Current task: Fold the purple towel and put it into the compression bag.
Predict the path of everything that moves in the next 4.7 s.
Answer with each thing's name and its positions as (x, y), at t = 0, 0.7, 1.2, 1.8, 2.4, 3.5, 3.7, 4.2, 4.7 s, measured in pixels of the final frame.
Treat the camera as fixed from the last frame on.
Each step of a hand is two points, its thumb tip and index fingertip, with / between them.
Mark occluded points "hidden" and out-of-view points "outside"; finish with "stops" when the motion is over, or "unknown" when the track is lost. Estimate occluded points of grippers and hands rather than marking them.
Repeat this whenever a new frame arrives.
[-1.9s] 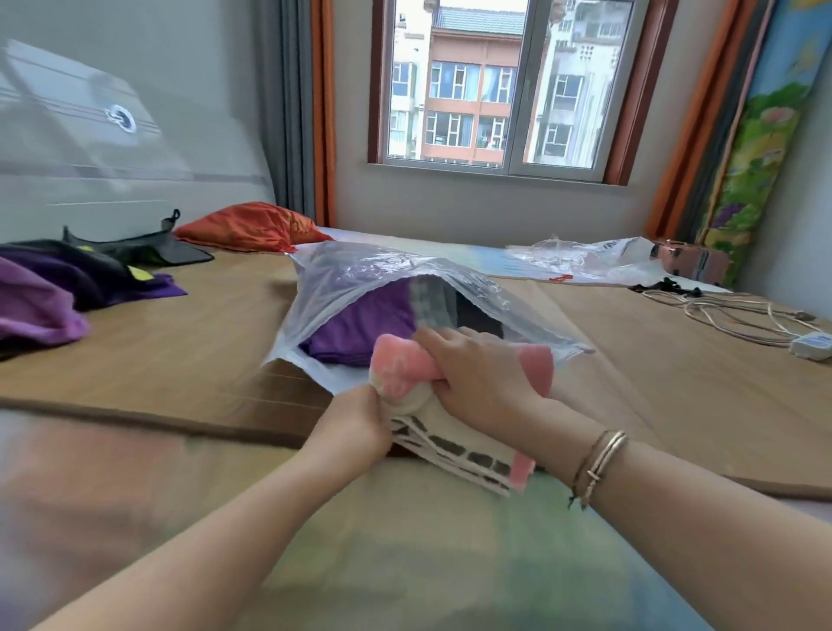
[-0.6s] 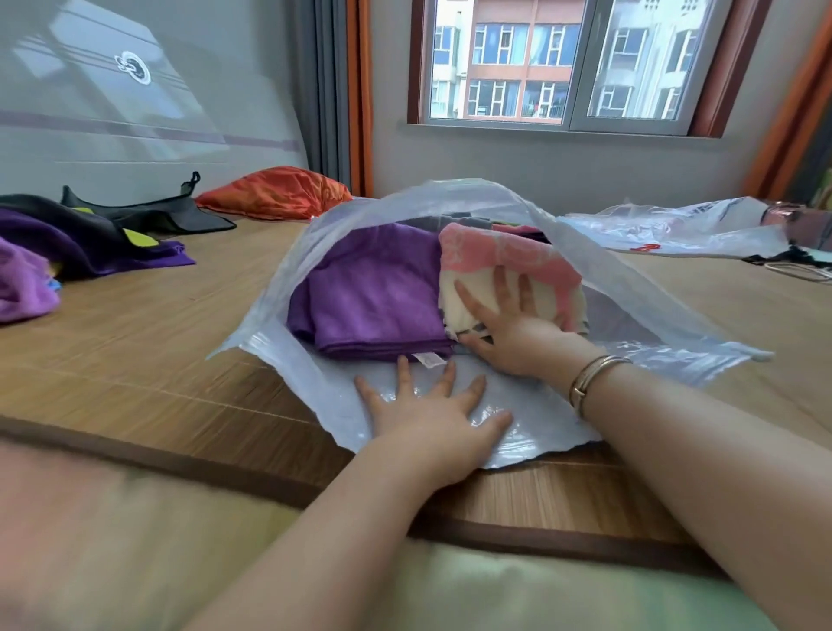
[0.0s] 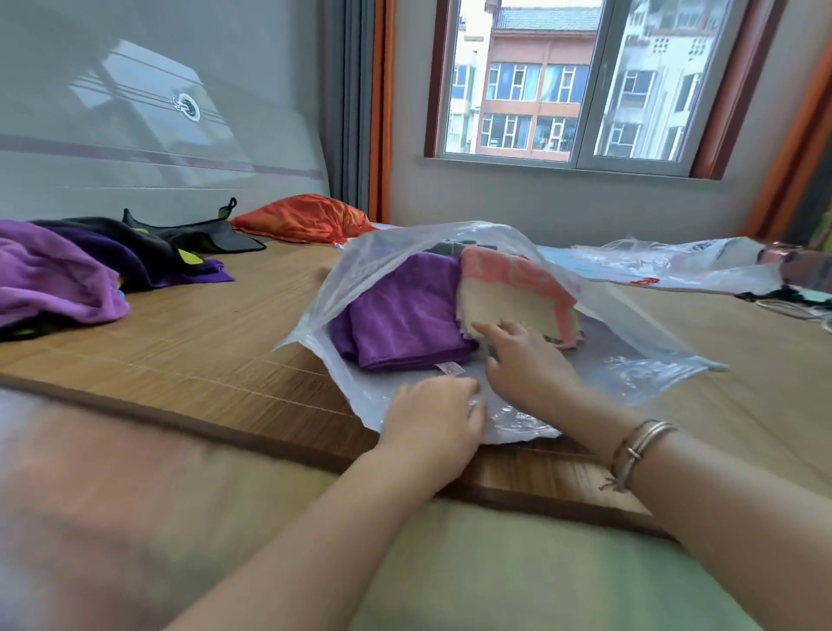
light magenta-purple towel: (55, 276) (55, 276) (52, 274) (87, 367) (208, 464) (368, 505) (372, 541) (364, 523) (372, 498)
clear plastic compression bag: (468, 319) (421, 290) stops
left hand: (484, 395)/(477, 388) outside outside outside (87, 476)/(57, 493) (274, 476)/(293, 450) (184, 424)/(176, 384) (111, 394)/(106, 368) (83, 275)/(55, 230)
right hand: (491, 353)/(474, 315) (35, 376)/(31, 360) (76, 333)/(80, 324) (131, 379)/(118, 424) (185, 464)/(231, 424) (344, 336)/(327, 341) (412, 378)/(403, 391) (520, 373)/(539, 352) (611, 386)/(550, 356)

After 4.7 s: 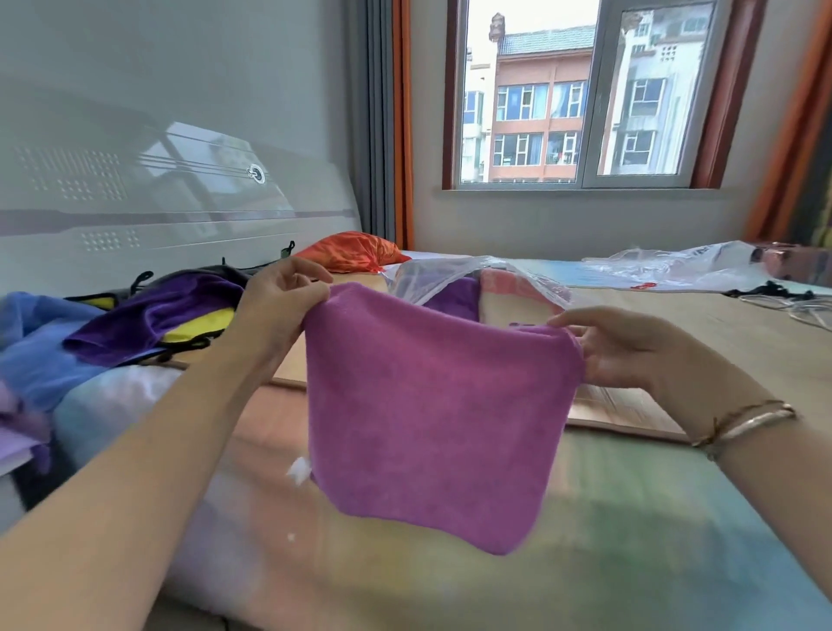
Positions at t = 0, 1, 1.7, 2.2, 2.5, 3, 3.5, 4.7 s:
light magenta-purple towel: (435, 414) (248, 254) (266, 341) (266, 349) (275, 350) (317, 336) (319, 336) (473, 342)
clear plastic compression bag: (478, 284) (478, 284) (478, 284) (478, 284) (478, 284) (478, 284) (478, 284) (499, 287)
left hand: (331, 296)/(331, 280) (137, 194)/(140, 199) (176, 366)/(173, 359) (201, 348)/(166, 359) (205, 348)/(200, 350) (301, 275)/(309, 292) (305, 349)/(294, 359) (419, 322)/(395, 306)
right hand: (545, 331)/(525, 326) (342, 182)/(334, 193) (350, 323)/(353, 322) (297, 333)/(298, 323) (272, 359)/(285, 343) (328, 278)/(331, 262) (306, 354)/(308, 343) (493, 314)/(487, 302)

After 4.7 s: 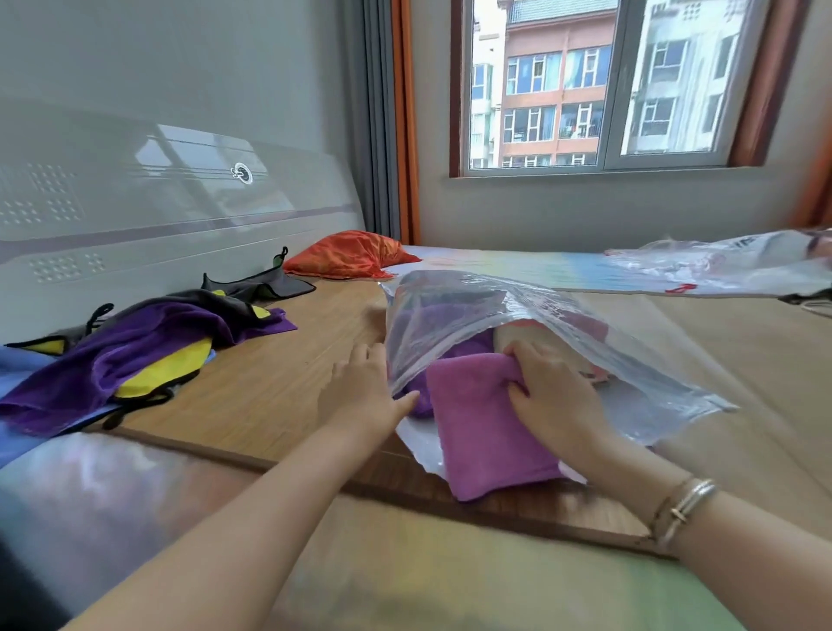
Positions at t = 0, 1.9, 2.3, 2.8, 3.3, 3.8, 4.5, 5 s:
light magenta-purple towel: (487, 423) (455, 352) (443, 359) stops
dark purple towel: (117, 354) (117, 354) (117, 354) (117, 354) (109, 360) (174, 413) (248, 469) (316, 478)
left hand: (416, 386)/(385, 362) (378, 379)/(365, 407) (292, 415)/(279, 433) (70, 472)/(72, 476) (58, 476)/(62, 467) (156, 478)/(82, 430) (133, 506)/(148, 507) (304, 596)/(285, 521)
right hand: (514, 379)/(505, 362) (396, 372)/(400, 359) (378, 421)/(375, 420) (178, 436)/(172, 423) (98, 391)/(87, 391) (248, 412)/(201, 419) (307, 442)/(324, 454) (339, 387)/(328, 403)

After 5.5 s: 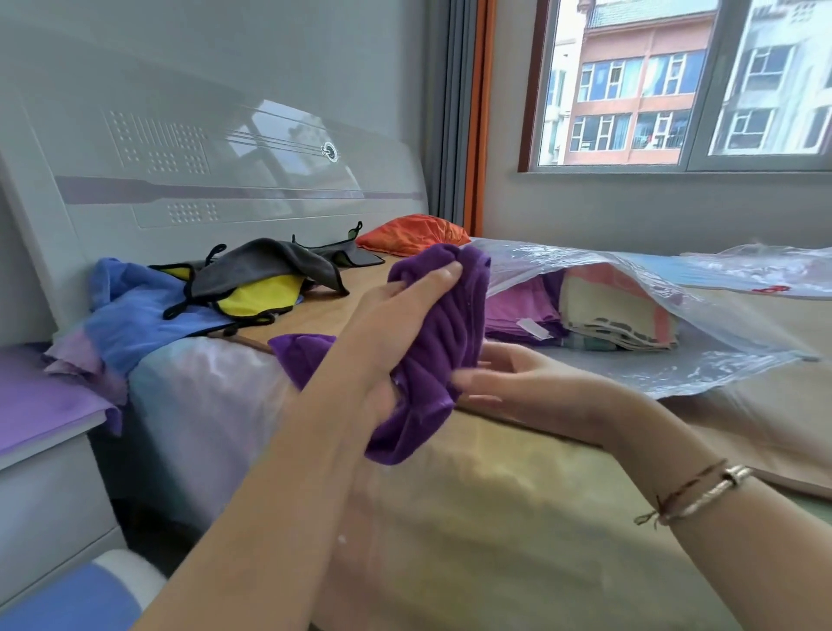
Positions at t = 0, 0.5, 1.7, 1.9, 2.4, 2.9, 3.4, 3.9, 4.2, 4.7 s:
dark purple towel: (432, 349) (461, 441) (500, 388) (483, 373) (455, 386) (342, 272) (318, 286) (353, 334) (336, 339) (343, 317)
left hand: (460, 271)/(461, 288) (432, 309)/(495, 373) (322, 219)/(324, 219) (326, 258)/(352, 228) (303, 255)/(307, 246) (215, 184)/(213, 178) (224, 285)/(220, 286) (260, 291)/(247, 293) (281, 332)/(244, 345) (332, 259)/(328, 257)
right hand: (444, 371)/(423, 365) (510, 327)/(485, 313) (667, 179)/(684, 162) (668, 220)/(621, 204) (619, 269)/(646, 254) (428, 167)/(427, 163) (412, 265)/(412, 264) (419, 281)/(423, 282) (332, 326)/(357, 316) (377, 266)/(393, 254)

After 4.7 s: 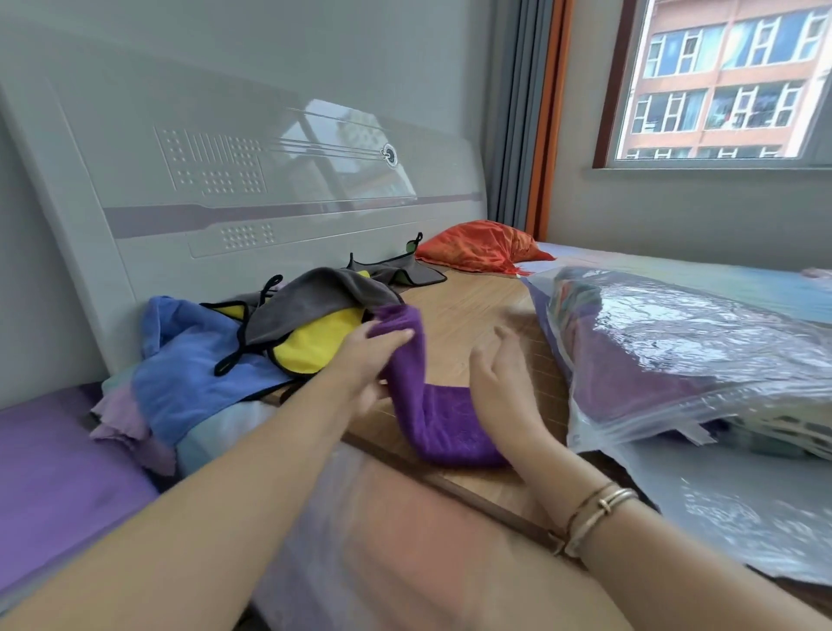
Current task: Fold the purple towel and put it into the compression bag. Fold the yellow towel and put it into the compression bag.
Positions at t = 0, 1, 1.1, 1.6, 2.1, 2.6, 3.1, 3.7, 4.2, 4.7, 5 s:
dark purple towel: (429, 406) (470, 458) (488, 521) outside (702, 416) (655, 423) (627, 372) (672, 417) stops
yellow and gray towel with loop: (316, 295) (316, 295) (316, 295) (316, 295) (316, 295) (316, 295) (316, 295) (316, 295) (316, 295) (316, 295) (336, 323)
yellow and gray towel with loop: (318, 341) (318, 341) (318, 341) (318, 341) (318, 341) (318, 341) (318, 341) (318, 341) (318, 341) (312, 345) (352, 373)
clear plastic compression bag: (689, 371) (689, 371) (689, 371) (689, 371) (689, 371) (720, 364) (710, 354) (676, 342) stops
left hand: (417, 330)/(411, 325) (454, 456)/(447, 449) (468, 474)/(462, 460) outside/(821, 522) (674, 428)/(641, 387) (734, 543)/(685, 520) (687, 532)/(668, 536) (658, 581)/(663, 530) (234, 478)/(245, 450) (242, 458)/(253, 432) (266, 460)/(277, 429)
right hand: (478, 343)/(495, 319) (459, 478)/(483, 420) (486, 500)/(522, 414) outside (720, 381)/(734, 358) (674, 462)/(658, 396) (612, 393)/(606, 352) (687, 512)/(648, 471) (360, 425)/(345, 410) (313, 367)/(304, 366) (380, 384)/(374, 396)

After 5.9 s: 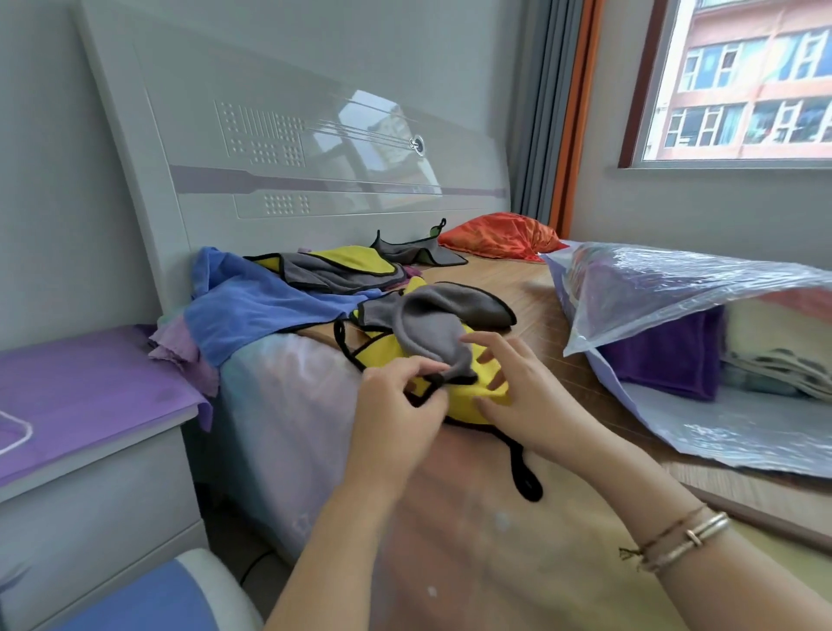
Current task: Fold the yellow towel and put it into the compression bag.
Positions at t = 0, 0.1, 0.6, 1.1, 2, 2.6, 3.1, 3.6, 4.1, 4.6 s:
yellow and gray towel with loop: (442, 325) (454, 327) (561, 332) (654, 396) (707, 451) (708, 544) (639, 561) (614, 552) (605, 553) (558, 475)
left hand: (448, 386)/(455, 366) (492, 399)/(493, 368) (550, 373)/(546, 361) (643, 313)/(660, 333) (594, 310)/(589, 345) (724, 401)/(759, 340) (664, 366)/(686, 350) (646, 363)/(665, 335) (645, 353)/(634, 347) (583, 306)/(589, 284)
right hand: (473, 398)/(458, 344) (471, 406)/(453, 357) (580, 296)/(566, 310) (762, 293)/(742, 316) outside (759, 389)/(806, 381) (683, 410)/(706, 386) (652, 363)/(665, 328) (649, 358)/(660, 343) (689, 347)/(748, 390)

